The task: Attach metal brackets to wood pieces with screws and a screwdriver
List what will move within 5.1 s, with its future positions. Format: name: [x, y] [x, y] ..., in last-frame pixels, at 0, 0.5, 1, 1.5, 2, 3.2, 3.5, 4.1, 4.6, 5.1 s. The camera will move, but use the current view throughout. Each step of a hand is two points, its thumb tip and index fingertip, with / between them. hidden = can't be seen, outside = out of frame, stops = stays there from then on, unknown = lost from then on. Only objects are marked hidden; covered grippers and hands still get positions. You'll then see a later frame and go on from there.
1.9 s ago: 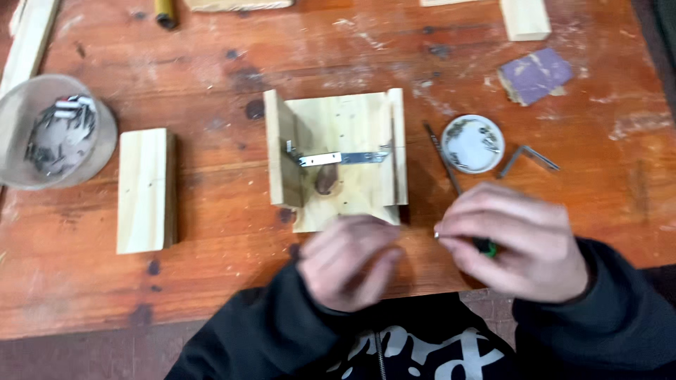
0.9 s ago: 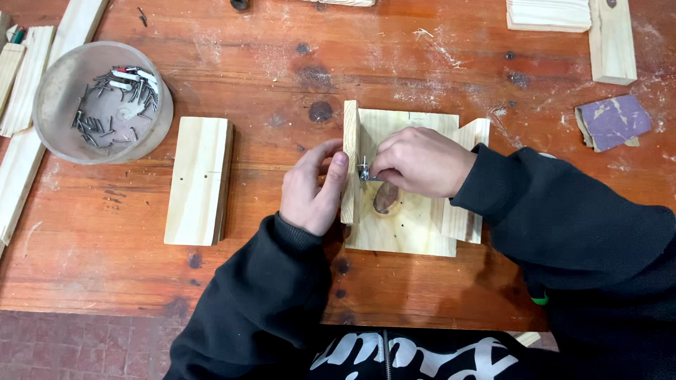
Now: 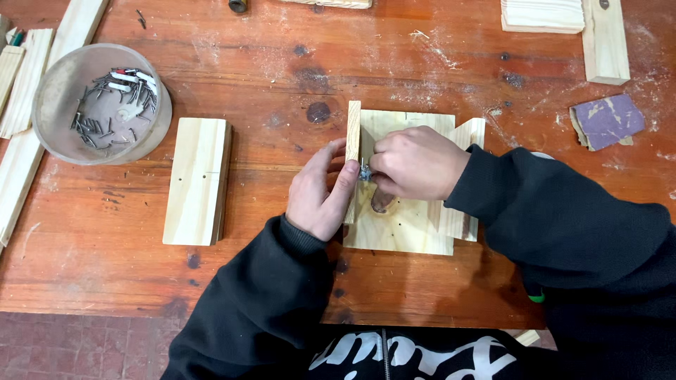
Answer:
wooden U-shaped assembly with metal brackets: [404, 186] [406, 184] [409, 184] [445, 226] [486, 237] [445, 232] [440, 229] [435, 226] [433, 227] [447, 234]
green and black screwdriver: [532, 290] [532, 290] [532, 290] [532, 290] [624, 276] hidden hidden hidden hidden hidden
small metal screw: [371, 175] [388, 190] [388, 190] [388, 190] [388, 190] [388, 190] [388, 190] [388, 190] hidden hidden
left hand: [356, 165]/[350, 139] [350, 167]/[350, 141] [348, 164]/[350, 140] [380, 181]/[390, 167] [405, 238]/[394, 203] [420, 235]/[410, 229] [403, 222]/[396, 206] [401, 222]/[395, 200] [395, 224]/[393, 199] [411, 225]/[408, 213]
right hand: [378, 178]/[385, 173] [386, 179]/[393, 169] [413, 125]/[427, 116] [493, 185]/[482, 180] [530, 271]/[547, 250] [566, 227]/[625, 182] [525, 202]/[569, 153] [489, 215]/[568, 145] [478, 230]/[496, 190] [453, 228]/[503, 195]

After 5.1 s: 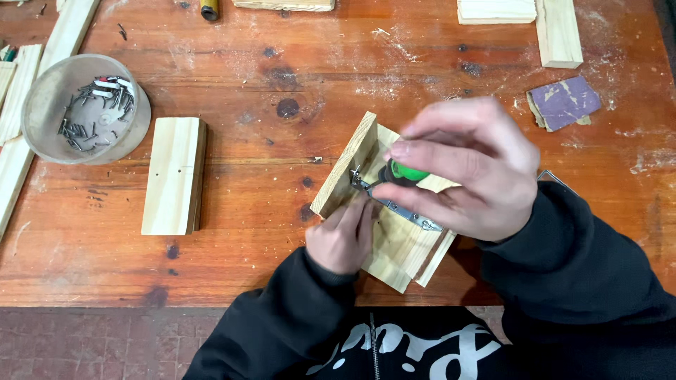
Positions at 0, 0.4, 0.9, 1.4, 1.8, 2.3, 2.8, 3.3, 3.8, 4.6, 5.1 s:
green and black screwdriver: [393, 173] [387, 175] [386, 175] [359, 174] [372, 168] [382, 186] [381, 176] [379, 166] [385, 167] [379, 175] [394, 159]
left hand: [370, 205]/[367, 194] [376, 184]/[373, 184] [374, 185]/[370, 192] [351, 184]/[364, 186] [382, 202]/[374, 173] [381, 198]/[383, 188] [387, 198]/[400, 173] [381, 184]/[372, 172] [388, 186]/[387, 154] [380, 188]/[373, 201] [380, 187]/[377, 162]
right hand: [376, 187]/[400, 147] [388, 189]/[391, 155] [373, 198]/[385, 154] [377, 185]/[357, 175] [363, 185]/[379, 160] [385, 203]/[377, 179] [405, 205]/[369, 201] [399, 176]/[370, 133] [367, 186]/[410, 144] [382, 192]/[360, 153] [357, 175]/[391, 124]

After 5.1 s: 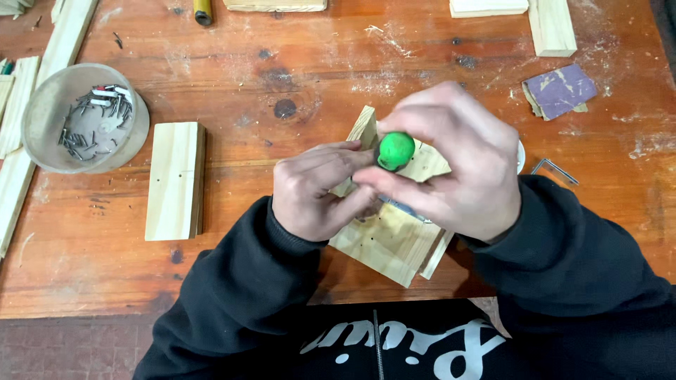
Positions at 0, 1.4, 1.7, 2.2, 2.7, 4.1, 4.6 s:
green and black screwdriver: [390, 157] [384, 177] [373, 167] [389, 176] [382, 174] [383, 191] [371, 192]
left hand: [378, 186]/[374, 161] [381, 194]/[386, 168] [378, 196]/[391, 146] [392, 189]/[394, 162] [378, 182]/[383, 165] [394, 199]/[375, 189] [382, 210]/[380, 175]
right hand: [354, 175]/[385, 123] [341, 183]/[374, 152] [357, 196]/[352, 172] [362, 170]/[383, 145] [382, 179]/[376, 155] [355, 177]/[378, 166] [350, 211]/[357, 174]

